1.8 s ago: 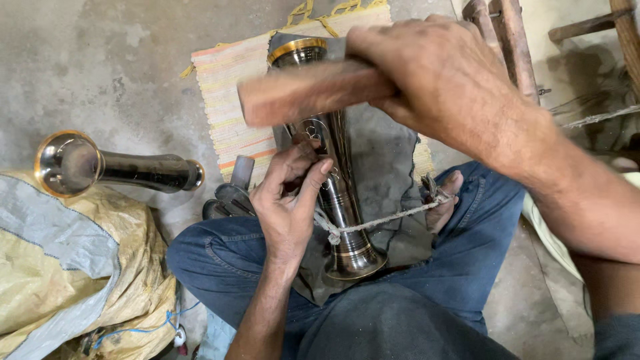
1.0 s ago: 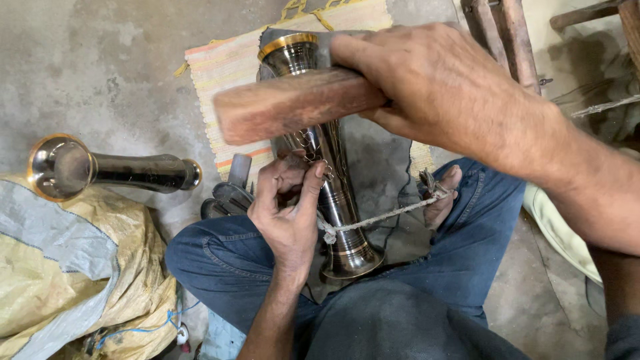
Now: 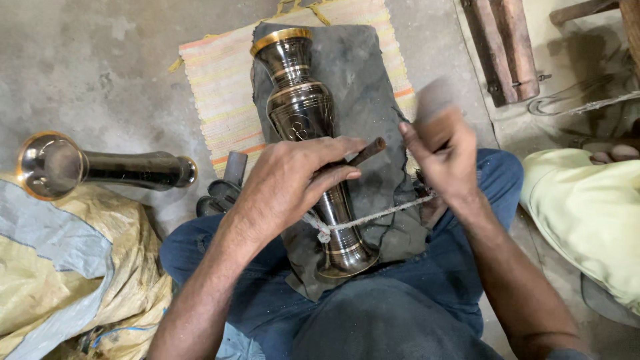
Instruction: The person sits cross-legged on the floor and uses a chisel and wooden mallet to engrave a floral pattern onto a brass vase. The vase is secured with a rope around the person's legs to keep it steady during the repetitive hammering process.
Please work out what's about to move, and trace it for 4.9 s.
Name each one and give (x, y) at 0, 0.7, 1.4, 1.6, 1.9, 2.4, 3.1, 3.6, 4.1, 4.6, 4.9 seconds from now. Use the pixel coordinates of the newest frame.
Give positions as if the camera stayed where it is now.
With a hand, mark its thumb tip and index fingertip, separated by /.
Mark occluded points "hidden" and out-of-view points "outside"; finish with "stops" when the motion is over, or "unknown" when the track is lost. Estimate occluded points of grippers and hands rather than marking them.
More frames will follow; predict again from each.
wooden mallet stick: (437, 122) (423, 121) (321, 76) (332, 82) (374, 82) (411, 142) (410, 136) (357, 85) (320, 72) (378, 98) (429, 130)
small metal chisel: (352, 160) (297, 150) (286, 167) (290, 167) (310, 158) (335, 167) (320, 162) (304, 148) (290, 165) (322, 154) (333, 171)
left hand: (355, 178)/(358, 144) (316, 166)/(307, 141) (300, 169)/(282, 158) (303, 172)/(284, 159) (323, 169)/(305, 147) (346, 183)/(347, 150) (325, 182)/(328, 156) (313, 167)/(301, 141) (301, 167)/(286, 151) (325, 175)/(311, 146) (331, 191)/(335, 160)
right hand: (406, 132)/(419, 131) (405, 122)/(409, 101) (327, 88)/(303, 63) (335, 94)/(314, 65) (375, 101)/(363, 63) (417, 131)/(432, 130) (407, 128)/(410, 111) (357, 96)/(357, 62) (322, 80)/(296, 54) (390, 102)/(388, 72) (423, 115)/(423, 111)

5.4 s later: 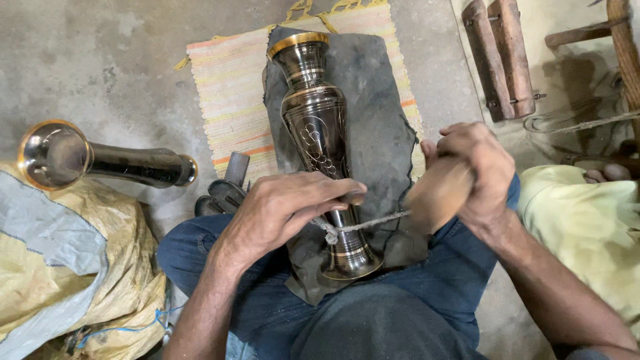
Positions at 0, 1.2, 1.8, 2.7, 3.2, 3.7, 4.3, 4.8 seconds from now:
wooden mallet stick: (445, 188) (454, 87) (419, 123) (350, 106) (410, 110) (436, 175) (451, 159) (425, 157)
small metal chisel: (345, 198) (349, 150) (343, 157) (305, 180) (320, 173) (366, 183) (341, 159) (352, 180)
left hand: (334, 213)/(351, 185) (352, 175)/(347, 143) (354, 173)/(342, 148) (320, 184)/(297, 177) (336, 175)/(324, 154) (363, 201)/(374, 175) (338, 179)/(343, 151) (350, 197)/(359, 169)
right hand: (420, 157)/(443, 147) (432, 113)/(446, 81) (421, 122)/(426, 106) (353, 107)/(330, 78) (411, 114)/(415, 85) (427, 161)/(443, 156) (426, 149)/(440, 136) (429, 135)/(440, 126)

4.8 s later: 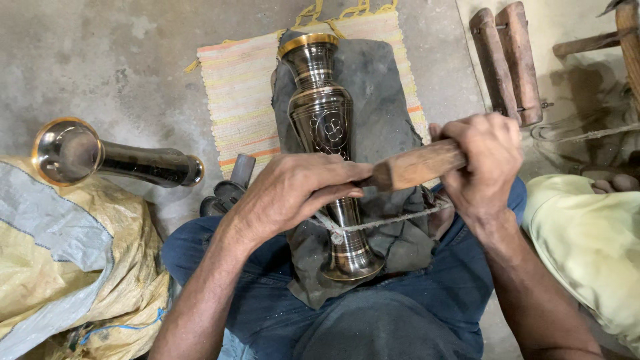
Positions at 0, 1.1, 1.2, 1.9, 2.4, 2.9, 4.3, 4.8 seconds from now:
wooden mallet stick: (432, 161) (308, 78) (313, 90) (346, 62) (396, 99) (429, 112) (458, 144) (463, 163)
small metal chisel: (358, 182) (296, 177) (296, 183) (307, 211) (362, 144) (390, 140) (392, 157) (394, 164)
left hand: (355, 200)/(366, 172) (306, 179)/(293, 167) (306, 180)/(290, 178) (317, 215)/(311, 201) (369, 168)/(357, 128) (390, 163)/(384, 128) (389, 174)/(396, 146) (384, 181)/(395, 152)
right hand: (437, 139)/(449, 130) (314, 81)/(303, 71) (302, 92)/(288, 83) (323, 121)/(324, 21) (384, 130)/(394, 92) (432, 123)/(441, 103) (429, 136)/(449, 133) (437, 140)/(459, 141)

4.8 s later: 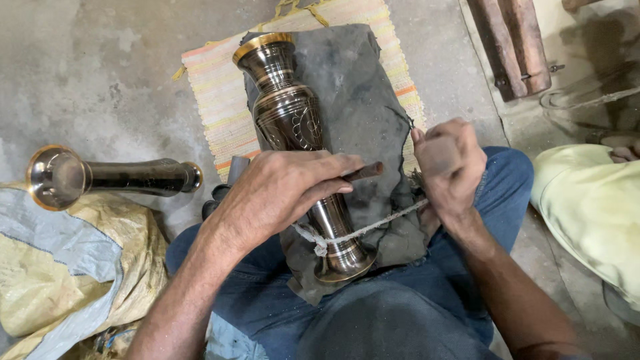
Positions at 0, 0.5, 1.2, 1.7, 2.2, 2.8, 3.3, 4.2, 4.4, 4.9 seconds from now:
wooden mallet stick: (440, 160) (388, 132) (265, 109) (297, 130) (427, 134) (404, 109) (319, 85) (257, 112) (268, 119) (300, 114)
small metal chisel: (354, 175) (308, 169) (274, 197) (285, 177) (324, 172) (312, 158) (277, 182) (280, 193) (280, 200) (283, 230)
left hand: (345, 194)/(354, 163) (314, 184)/(300, 152) (285, 196)/(268, 194) (297, 184)/(286, 176) (324, 193)/(330, 159) (314, 184)/(310, 151) (288, 184)/(271, 169) (288, 192)/(271, 188) (294, 197)/(276, 197) (298, 205)/(255, 206)
right hand: (411, 139)/(433, 138) (398, 126)/(403, 107) (282, 108)/(264, 97) (301, 127)/(274, 105) (400, 131)/(419, 118) (419, 123)/(415, 107) (328, 90)/(298, 63) (262, 119)/(231, 104) (264, 142)/(238, 120) (278, 150)/(255, 131)

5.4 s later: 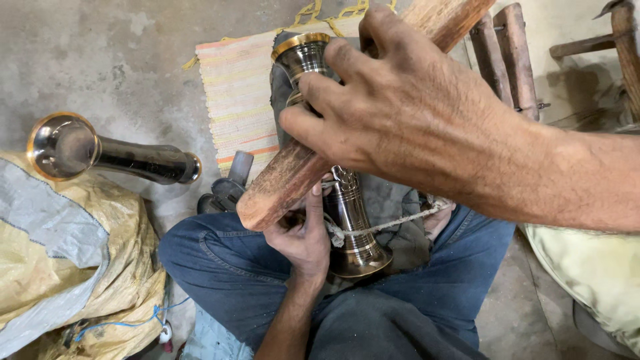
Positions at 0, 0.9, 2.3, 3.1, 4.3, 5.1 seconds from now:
wooden mallet stick: (360, 110) (379, 110) (327, 73) (293, 92) (330, 90) (396, 92)
small metal chisel: (308, 194) (317, 176) (297, 160) (296, 181) (305, 175) (321, 141)
left hand: (316, 191)/(289, 179) (321, 173)/(297, 143) (309, 166)/(296, 144) (306, 180)/(290, 176) (312, 174)/(289, 165) (327, 164)/(320, 149)
right hand: (335, 124)/(324, 103) (399, 123)/(367, 77) (332, 76)/(310, 58) (316, 111)/(280, 83) (347, 88)/(308, 70) (401, 112)/(396, 70)

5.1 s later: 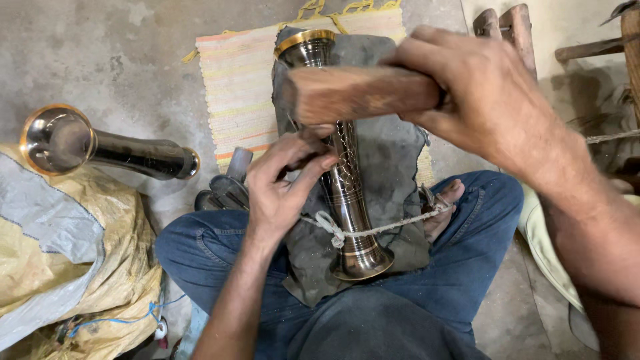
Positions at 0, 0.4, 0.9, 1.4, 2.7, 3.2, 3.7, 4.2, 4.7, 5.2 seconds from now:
wooden mallet stick: (400, 92) (453, 145) (423, 103) (392, 75) (294, 81) (353, 69) (401, 85) (441, 151) (420, 71) (349, 62)
small metal chisel: (322, 140) (358, 166) (333, 148) (312, 147) (292, 165) (308, 151) (320, 135) (364, 167) (334, 132) (298, 157)
left hand: (327, 164)/(321, 148) (347, 187)/(367, 161) (337, 165)/(333, 138) (325, 156)/(316, 133) (304, 160)/(284, 161) (321, 158)/(301, 133) (338, 155)/(324, 123) (355, 187)/(370, 161) (336, 156)/(329, 130) (302, 154)/(285, 137)
right hand: (404, 113)/(401, 70) (434, 129)/(444, 116) (424, 96)/(437, 80) (380, 78)/(373, 44) (309, 75)/(273, 59) (359, 64)/(344, 41) (405, 98)/(415, 74) (430, 117)/(442, 114) (421, 90)/(436, 76) (359, 55)/(334, 39)

